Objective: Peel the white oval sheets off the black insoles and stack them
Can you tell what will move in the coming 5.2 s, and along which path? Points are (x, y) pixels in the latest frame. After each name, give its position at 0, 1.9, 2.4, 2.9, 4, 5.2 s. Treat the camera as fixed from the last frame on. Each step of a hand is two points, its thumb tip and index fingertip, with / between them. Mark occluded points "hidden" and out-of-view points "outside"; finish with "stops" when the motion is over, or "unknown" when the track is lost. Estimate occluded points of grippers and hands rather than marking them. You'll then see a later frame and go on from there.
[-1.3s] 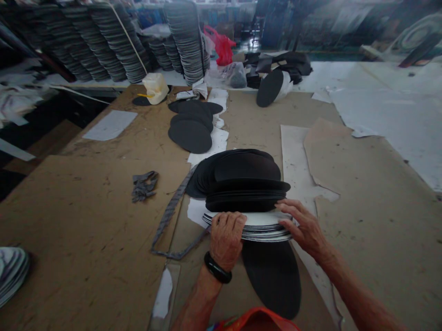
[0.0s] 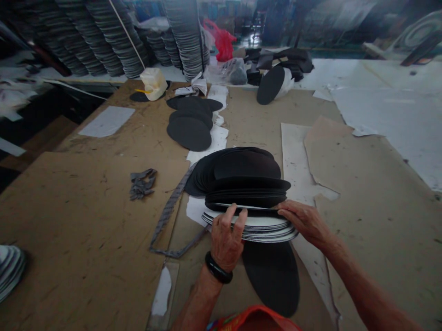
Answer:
stack of white oval sheets: (256, 226) hidden hidden (92, 308) (72, 273) (72, 273)

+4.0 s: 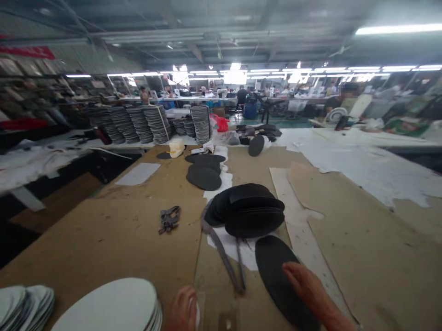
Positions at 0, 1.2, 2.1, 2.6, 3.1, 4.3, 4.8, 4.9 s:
pile of black oval insoles: (247, 210) (246, 213) (248, 218) (249, 220) (245, 216) (246, 220) (246, 211) (246, 211)
left hand: (201, 295)/(208, 291) (236, 254)/(240, 255) (227, 186)/(224, 190) (240, 200)/(238, 191) (237, 189)/(232, 188) (247, 239)/(245, 232) (255, 243)/(259, 247) (260, 249)/(264, 255)
right hand: (286, 272)/(281, 272) (279, 214)/(279, 196) (274, 214)/(275, 195) (275, 216)/(272, 201) (270, 209)/(270, 194) (274, 222)/(271, 214) (271, 242)/(269, 245) (270, 239)/(268, 245)

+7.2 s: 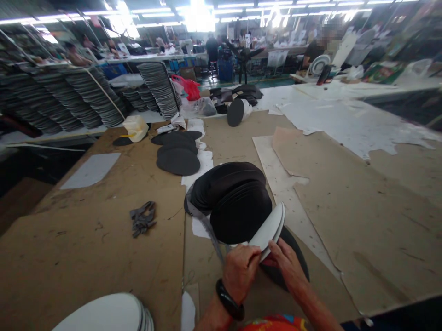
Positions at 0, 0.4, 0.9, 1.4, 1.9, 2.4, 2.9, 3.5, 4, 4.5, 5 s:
bunch of white oval sheets: (269, 230) (252, 230) (250, 227) (257, 222) (251, 231) (250, 230) (256, 221) (251, 231) (250, 230) (252, 231) (262, 222)
left hand: (258, 255)/(264, 255) (226, 220)/(227, 213) (230, 218)/(232, 221) (244, 241)/(246, 242) (228, 223)/(229, 220) (225, 219)/(226, 221) (245, 240)/(248, 245) (225, 212)/(224, 205) (225, 212)/(226, 212) (232, 218)/(235, 219) (259, 242)/(256, 238)
right hand: (269, 240)/(263, 242) (255, 230)/(252, 232) (253, 226)/(251, 230) (258, 227)/(254, 231) (257, 228)/(255, 228) (256, 227)/(254, 228) (257, 226)/(254, 231) (256, 227)/(255, 232) (254, 226)/(254, 232) (256, 226)/(255, 233) (262, 227)/(256, 229)

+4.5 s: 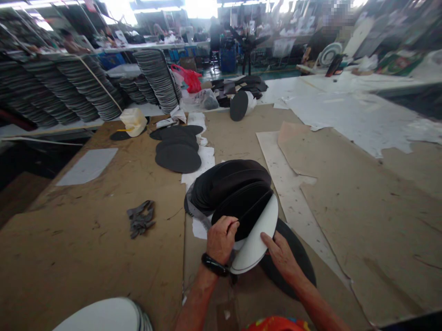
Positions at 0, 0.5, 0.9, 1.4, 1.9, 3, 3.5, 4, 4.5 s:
bunch of white oval sheets: (257, 237) (270, 228) (269, 228) (268, 231) (271, 225) (258, 235) (261, 234) (272, 226) (300, 253)
left hand: (236, 223)/(239, 223) (266, 251)/(262, 246) (265, 247)/(265, 237) (262, 239)/(269, 236) (267, 250)/(271, 245) (226, 215)/(227, 216) (241, 227)/(243, 228) (276, 265)/(277, 262) (269, 234)/(267, 226)
right hand: (262, 232)/(260, 239) (269, 235)/(261, 235) (269, 235)/(261, 236) (269, 234)/(264, 239) (269, 239)/(264, 240) (266, 238)/(260, 236) (266, 237)/(261, 238) (276, 240)/(272, 245) (324, 265)/(306, 256)

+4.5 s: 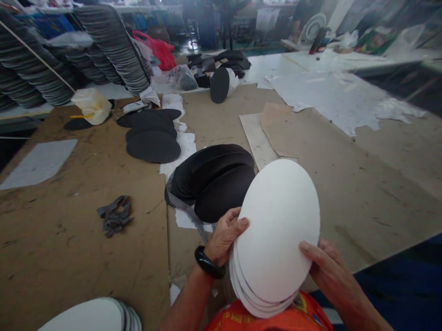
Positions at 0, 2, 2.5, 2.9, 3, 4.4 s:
bunch of white oval sheets: (276, 234) (125, 300) outside (75, 324) (72, 321) (72, 321)
left hand: (247, 219)/(248, 211) outside unknown
right hand: (300, 241)/(284, 234) outside outside (217, 240)/(217, 240) (226, 229)/(226, 228) (232, 205)/(232, 203)

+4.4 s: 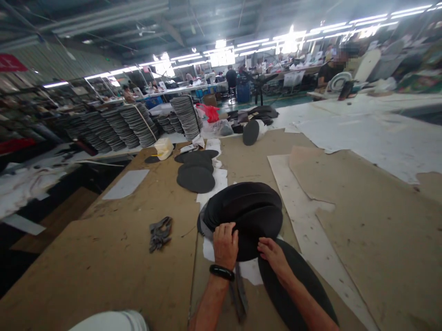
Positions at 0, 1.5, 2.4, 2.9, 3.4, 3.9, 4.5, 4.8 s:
bunch of white oval sheets: hidden (266, 249) (262, 244) (267, 237) (263, 243) (261, 245) (266, 248) (267, 250)
left hand: (235, 231)/(237, 225) (257, 246)/(260, 247) (236, 233)/(238, 232) (256, 256)/(261, 256) (241, 237)/(244, 236) (228, 219)/(226, 211) (235, 256)/(243, 253) (237, 260)/(244, 251)
right hand: (259, 242)/(259, 241) (270, 248)/(265, 248) (265, 245)/(260, 246) (262, 242)/(261, 247) (263, 241)/(259, 245) (264, 243)/(262, 249) (273, 244)/(266, 251) (274, 248)/(273, 256)

